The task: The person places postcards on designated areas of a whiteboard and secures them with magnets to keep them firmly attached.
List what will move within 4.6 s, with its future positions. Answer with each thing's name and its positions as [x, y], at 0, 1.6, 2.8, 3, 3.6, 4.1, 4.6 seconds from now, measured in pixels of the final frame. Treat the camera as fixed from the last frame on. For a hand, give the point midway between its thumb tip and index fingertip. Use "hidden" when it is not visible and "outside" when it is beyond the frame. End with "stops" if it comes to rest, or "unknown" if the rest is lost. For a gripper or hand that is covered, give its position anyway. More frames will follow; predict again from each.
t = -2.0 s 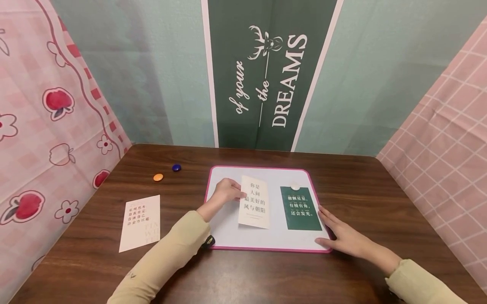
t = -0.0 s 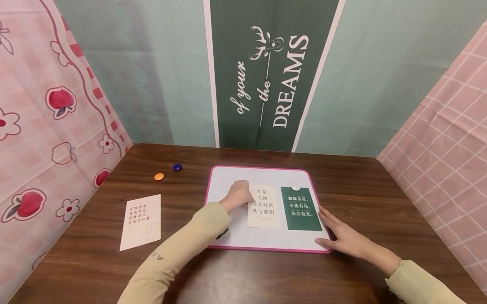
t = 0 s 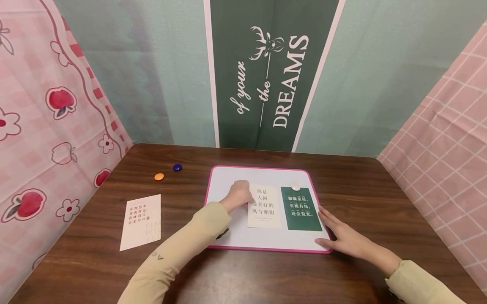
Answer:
left hand: [256, 199] [236, 183] [202, 165] [197, 163] [186, 161] [180, 165] [178, 166]

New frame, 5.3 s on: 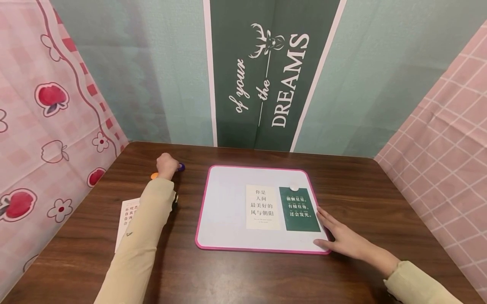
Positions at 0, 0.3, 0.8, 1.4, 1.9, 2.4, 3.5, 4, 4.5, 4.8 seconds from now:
blue round magnet: [181, 167] [189, 165] [203, 164] [217, 166] [228, 168] [237, 169] [256, 176] [262, 180] [261, 183] [261, 184]
left hand: [179, 164] [189, 163] [203, 162] [219, 163] [231, 165] [241, 167] [260, 174] [266, 178] [266, 181] [265, 183]

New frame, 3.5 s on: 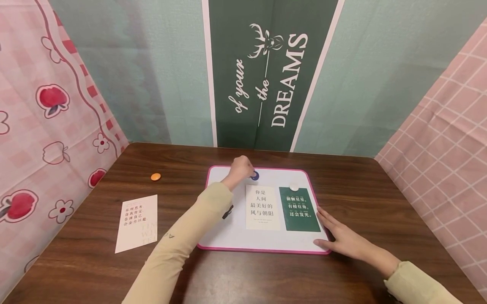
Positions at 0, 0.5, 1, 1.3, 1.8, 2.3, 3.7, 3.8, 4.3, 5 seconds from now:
blue round magnet: [255, 176] [261, 180] [261, 183] stops
left hand: [259, 173] [265, 178] [266, 181] [265, 183] [263, 181] [262, 181] [234, 188] [232, 188] [215, 184] [179, 181]

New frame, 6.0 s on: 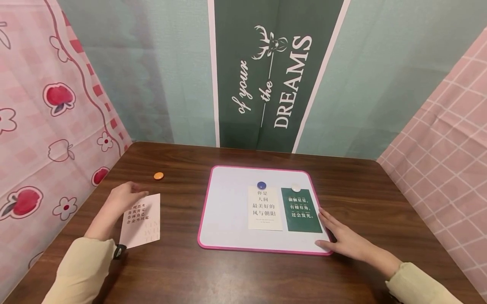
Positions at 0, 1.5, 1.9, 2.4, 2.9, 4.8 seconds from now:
pink postcard with red text: [142, 220] [141, 221] [141, 221] [143, 219] [142, 213] [191, 190]
left hand: [143, 193] [137, 215] [135, 215] [138, 215] [135, 208] [185, 180]

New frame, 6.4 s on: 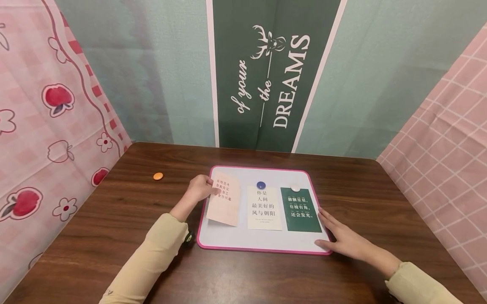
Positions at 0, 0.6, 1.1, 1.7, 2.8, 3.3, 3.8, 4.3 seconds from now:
left hand: [219, 190] [220, 196] [219, 197] [219, 198] [179, 164] [165, 166] [156, 175] [159, 176]

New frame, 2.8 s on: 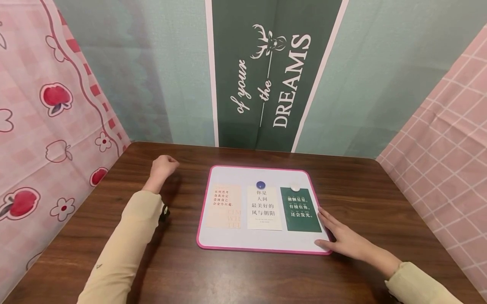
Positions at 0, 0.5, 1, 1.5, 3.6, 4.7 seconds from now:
orange round magnet: [158, 176] [158, 176] [158, 175] [161, 176] [199, 171] hidden
left hand: [178, 164] [165, 166] [156, 175] [158, 176] [202, 170] unknown

